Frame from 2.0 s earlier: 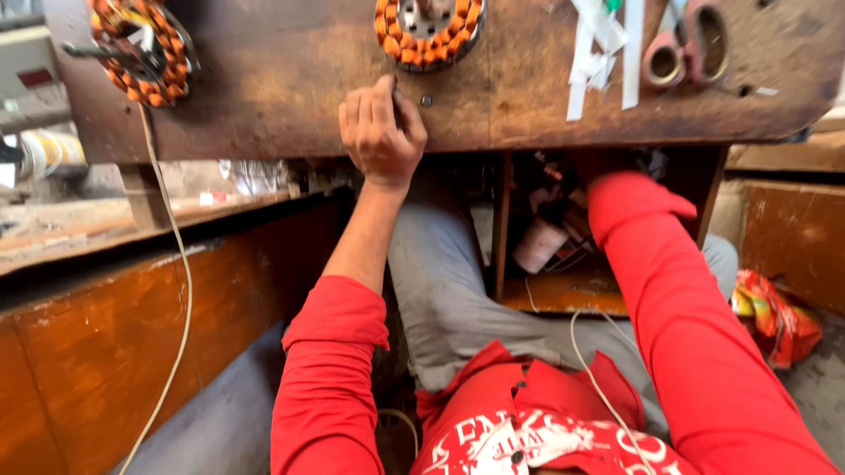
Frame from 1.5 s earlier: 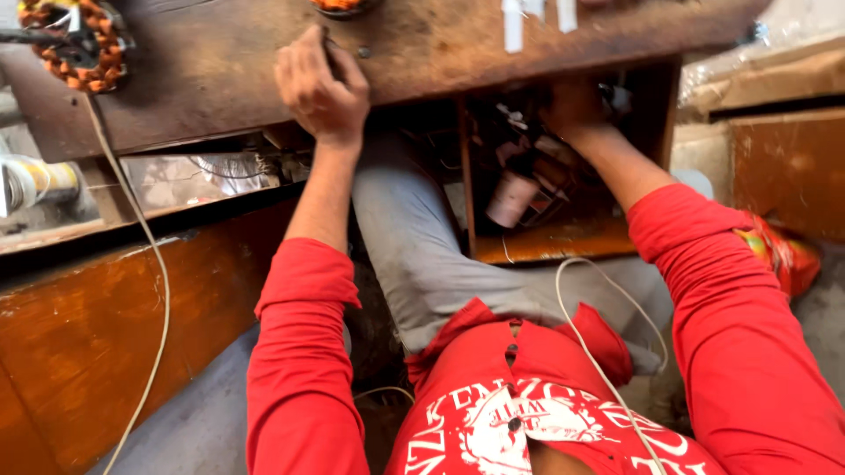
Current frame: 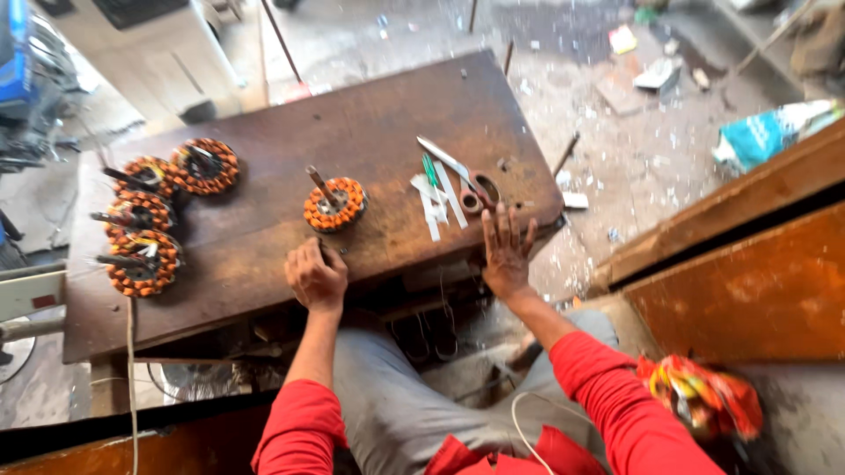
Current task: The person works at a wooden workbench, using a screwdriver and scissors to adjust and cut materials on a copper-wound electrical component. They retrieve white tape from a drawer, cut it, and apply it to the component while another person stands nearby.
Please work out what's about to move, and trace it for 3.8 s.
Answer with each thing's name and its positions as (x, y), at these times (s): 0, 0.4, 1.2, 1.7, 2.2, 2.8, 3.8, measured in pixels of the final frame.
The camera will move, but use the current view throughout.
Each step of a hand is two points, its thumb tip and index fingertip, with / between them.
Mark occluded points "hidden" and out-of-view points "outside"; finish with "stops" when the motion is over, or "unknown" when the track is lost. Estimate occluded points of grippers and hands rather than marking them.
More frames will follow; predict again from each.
white tape strip: (425, 189) (425, 189) (425, 189) (425, 189) (424, 188) (424, 187) (445, 232)
left hand: (325, 249)/(315, 240) (320, 242)/(309, 233) (345, 299)/(347, 295) (334, 246)/(330, 241) (331, 246)/(325, 239) (331, 248)/(325, 241) (448, 247)/(449, 245)
right hand: (472, 264)/(487, 220) (465, 251)/(473, 213) (489, 259)/(483, 223) (446, 194)/(446, 187) (418, 193)/(423, 181) (422, 193)/(426, 181) (464, 264)/(462, 254)

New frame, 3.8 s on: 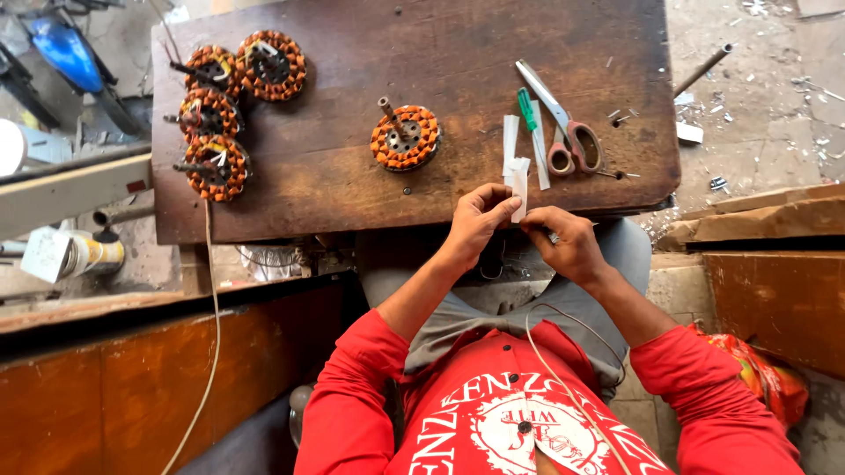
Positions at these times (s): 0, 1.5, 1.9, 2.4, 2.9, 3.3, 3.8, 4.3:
white tape strip: (519, 189) (512, 232) (490, 194) (509, 238) (498, 243) (504, 239) (533, 203) (491, 220)
left hand: (516, 200)/(517, 196) (506, 213)/(504, 211) (486, 188)/(486, 188) (502, 229)/(507, 224) (500, 233)/(502, 230) (496, 240)/(497, 238) (486, 250)/(487, 248) (490, 225)/(489, 216)
right hand: (530, 226)/(530, 214) (519, 216)/(523, 214) (514, 254)/(514, 251) (516, 231)/(513, 221) (512, 230)/(514, 225) (521, 223)/(523, 220) (547, 200)/(548, 195) (570, 160)/(586, 127)

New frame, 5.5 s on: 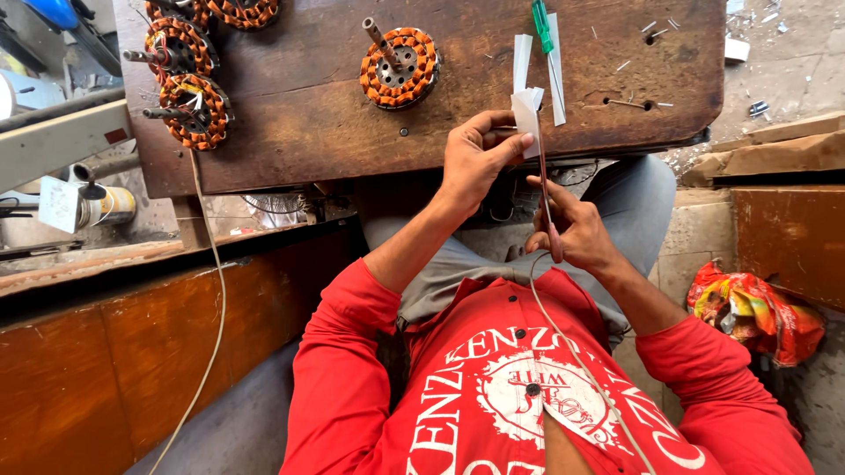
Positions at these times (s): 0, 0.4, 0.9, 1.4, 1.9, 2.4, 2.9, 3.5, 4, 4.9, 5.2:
scissors with reddish-brown handles: (547, 198) (542, 200) (543, 197) (547, 189) (518, 183) (504, 159) (507, 165) (517, 171) (516, 164) (530, 170) (528, 165)
white tape strip: (526, 125) (521, 128) (526, 146) (518, 145) (499, 101) (500, 112) (491, 126) (508, 134) stops
left hand: (527, 137)/(524, 118) (515, 125)/(513, 100) (517, 135)/(519, 111) (511, 139)/(511, 111) (478, 113)/(478, 95) (488, 118)/(489, 106) (488, 120)/(487, 103) (497, 132)/(502, 119) (498, 134)/(501, 122) (501, 138)/(506, 120) (503, 139)/(508, 123)
right hand: (524, 249)/(532, 177) (521, 246)/(530, 182) (519, 247)/(527, 181) (522, 230)/(534, 176) (505, 225)/(507, 182) (496, 208)/(496, 165) (498, 211)/(501, 171) (488, 218)/(512, 152) (485, 214)/(511, 148) (512, 222)/(528, 157) (503, 219)/(521, 148)

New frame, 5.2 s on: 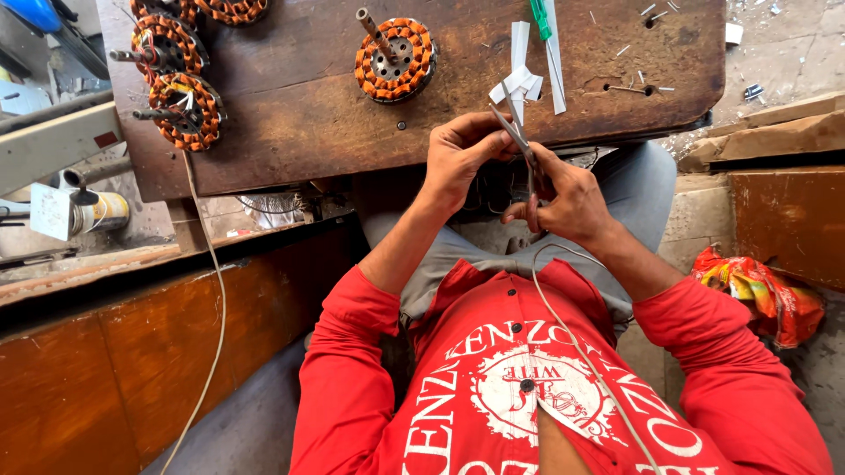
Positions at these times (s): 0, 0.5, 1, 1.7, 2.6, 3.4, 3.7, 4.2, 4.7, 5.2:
copper-wound stator with shaft: (395, 59) (395, 59) (395, 59) (395, 59) (395, 59) (395, 59) (395, 59) (395, 59) (401, 35) (438, 73)
scissors with reddish-brown handles: (529, 161) (535, 165) (529, 160) (604, 65) (559, 68) stops
green-handled screwdriver: (545, 34) (545, 34) (545, 34) (545, 34) (545, 34) (545, 34) (545, 34) (545, 34) (567, 7) (607, 12)
white tape strip: (512, 132) (513, 128) (514, 129) (518, 149) (519, 154) (509, 159) (508, 160) (504, 160) (505, 145) (505, 129)
left hand: (503, 135)/(507, 118) (500, 132)/(506, 115) (503, 133)/(507, 119) (509, 151)/(513, 138) (511, 165)/(510, 148) (505, 165)/(486, 123) (503, 166)/(480, 120) (501, 163)/(481, 120) (410, 81)/(401, 45) (438, 90)/(426, 65)
right hand: (504, 216)/(520, 144) (508, 219)/(529, 153) (507, 206)/(526, 140) (599, 108)/(617, 76) (529, 164)/(525, 151) (517, 163)/(514, 147) (513, 164)/(509, 147) (510, 164)/(504, 146) (576, 51)/(586, 28) (553, 50)/(558, 40)

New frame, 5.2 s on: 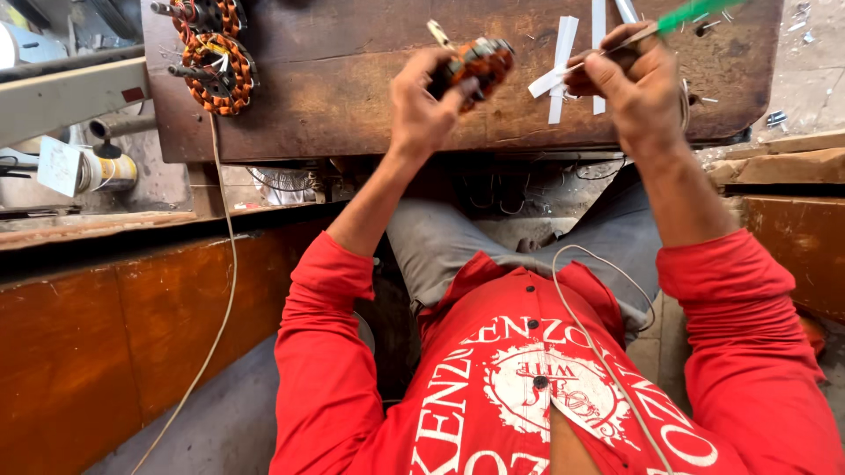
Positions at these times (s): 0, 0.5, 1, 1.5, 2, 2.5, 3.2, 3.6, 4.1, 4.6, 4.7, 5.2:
copper-wound stator with shaft: (473, 73) (493, 102) (486, 109) (485, 112) (486, 113) (499, 108) (500, 107) (493, 113) (502, 109) (503, 111) (504, 107) (496, 105)
green-handled screwdriver: (660, 26) (591, 55) (580, 81) (561, 88) (567, 105) (619, 75) (607, 57) (599, 47) stops
white tape strip: (535, 136) (539, 118) hidden hidden hidden hidden hidden hidden (614, 100) (616, 104) (615, 100) (520, 116)
left hand: (468, 90)/(459, 63) (506, 117)/(495, 86) (502, 122)/(496, 91) (502, 125)/(497, 95) (498, 124)/(497, 96) (504, 128)/(508, 90) (499, 127)/(504, 93) (495, 129)/(500, 96) (503, 127)/(508, 96) stops
right hand: (593, 59)/(599, 49) (525, 92)/(543, 78) (514, 104)/(532, 92) (506, 109)/(520, 99) (510, 107)/(520, 105) (548, 97)/(568, 88) (603, 59)/(608, 58) (582, 76)/(581, 69) (620, 98)/(621, 88) (617, 103)/(619, 89) (615, 97)/(620, 87) (530, 124)/(525, 119)

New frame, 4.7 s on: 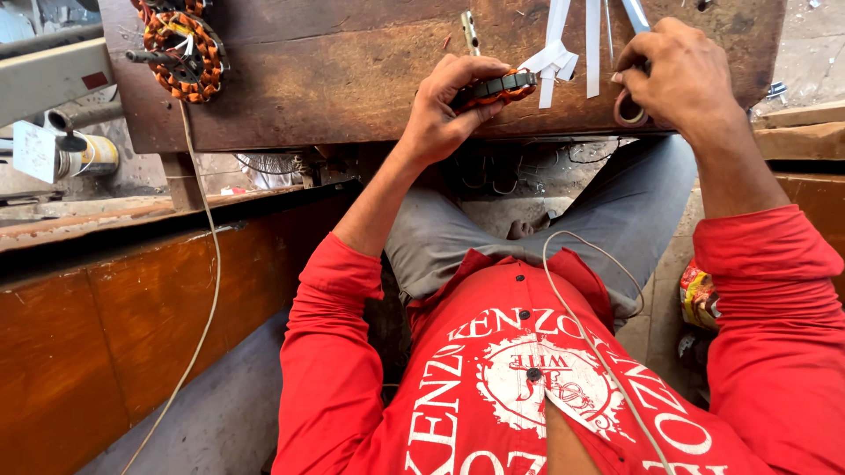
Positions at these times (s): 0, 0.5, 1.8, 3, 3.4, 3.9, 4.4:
copper-wound stator with shaft: (496, 90) (490, 88) (485, 97) (487, 123) (487, 126) (493, 115) (489, 128)
white tape strip: (617, 78) (514, 100) (498, 102) (500, 123) (495, 114) hidden hidden
left hand: (498, 107)/(503, 71) (497, 108)/(501, 72) (489, 114)/(499, 82) (495, 148)/(491, 116) (491, 156)/(484, 110) (485, 159)/(476, 119) (482, 170)/(471, 132)
right hand: (616, 74)/(622, 63) (525, 108)/(519, 103) (512, 110)/(502, 102) (506, 140)/(505, 110) (505, 122)/(504, 120) unknown

